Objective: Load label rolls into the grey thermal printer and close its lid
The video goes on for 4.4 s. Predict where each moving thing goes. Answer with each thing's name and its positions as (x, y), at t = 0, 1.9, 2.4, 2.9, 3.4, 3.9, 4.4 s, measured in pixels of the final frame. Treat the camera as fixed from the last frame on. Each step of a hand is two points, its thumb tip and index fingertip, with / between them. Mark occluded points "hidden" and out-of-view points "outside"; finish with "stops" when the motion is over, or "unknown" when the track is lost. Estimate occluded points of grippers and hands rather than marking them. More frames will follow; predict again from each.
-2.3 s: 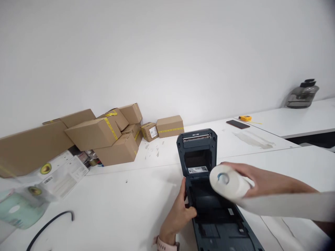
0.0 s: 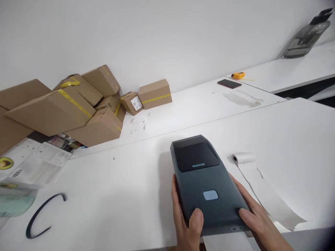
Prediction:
grey thermal printer with hinged lid: (207, 187) (205, 186) (205, 186) (209, 189) (208, 189) (205, 189) (200, 176)
right hand: (237, 202)/(224, 173) (225, 209)/(207, 195) (264, 215)/(242, 178) (255, 211)/(234, 180) (254, 210)/(233, 179) (242, 156)/(227, 124) (230, 114)/(221, 112)

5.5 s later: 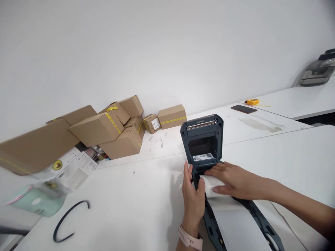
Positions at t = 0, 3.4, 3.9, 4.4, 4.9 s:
small white label roll with black core: hidden (271, 184) (231, 191) (217, 189) (217, 191)
large white label roll with blue core: (216, 185) (239, 162) stops
left hand: (200, 177)/(186, 162) (200, 176)/(189, 165) (201, 178)/(189, 165) (202, 178)/(192, 166) (203, 178)/(192, 166)
right hand: (214, 188)/(203, 175) (277, 181)/(265, 191) (238, 200)/(221, 192) (218, 196)/(212, 188) (218, 197)/(211, 192)

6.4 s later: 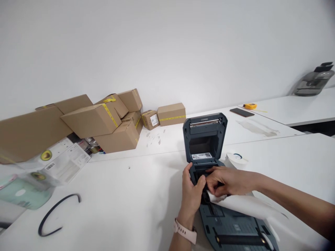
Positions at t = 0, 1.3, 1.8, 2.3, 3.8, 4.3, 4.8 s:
grey thermal printer with hinged lid: (217, 187) hidden (228, 190) (239, 213) (233, 209) (232, 209) (228, 199)
right hand: (218, 196)/(220, 198) (221, 200)/(215, 196) (220, 104)/(209, 106) (279, 247)/(258, 230) outside/(255, 236) (257, 237)/(235, 213) (282, 235)/(261, 195)

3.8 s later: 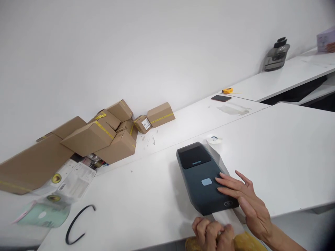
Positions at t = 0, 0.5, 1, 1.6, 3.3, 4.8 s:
grey thermal printer with hinged lid: (205, 178) (202, 178) (206, 174) (195, 164) (199, 167) (198, 166)
small white label roll with black core: (200, 174) (200, 174) (200, 174) (200, 174) (238, 162) (229, 160)
left hand: (228, 225)/(231, 228) (194, 211)/(182, 193) unknown
right hand: (237, 199)/(219, 192) (217, 191)/(204, 181) (240, 187)/(226, 164) (188, 122)/(192, 108) (236, 164)/(233, 159) unknown

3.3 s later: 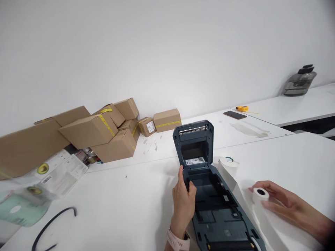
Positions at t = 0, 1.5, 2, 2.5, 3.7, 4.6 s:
grey thermal printer with hinged lid: (209, 192) (210, 191) (209, 190) (208, 189) (208, 190) (219, 211)
small white label roll with black core: (260, 197) (251, 192) stops
large white label roll with blue core: (228, 168) (228, 168) (230, 179) (251, 172) (207, 192) hidden
left hand: (190, 181)/(182, 166) (193, 182)/(184, 169) (192, 182)/(184, 169) (191, 182)/(183, 168) (193, 186)/(191, 174) (205, 223)/(185, 197)

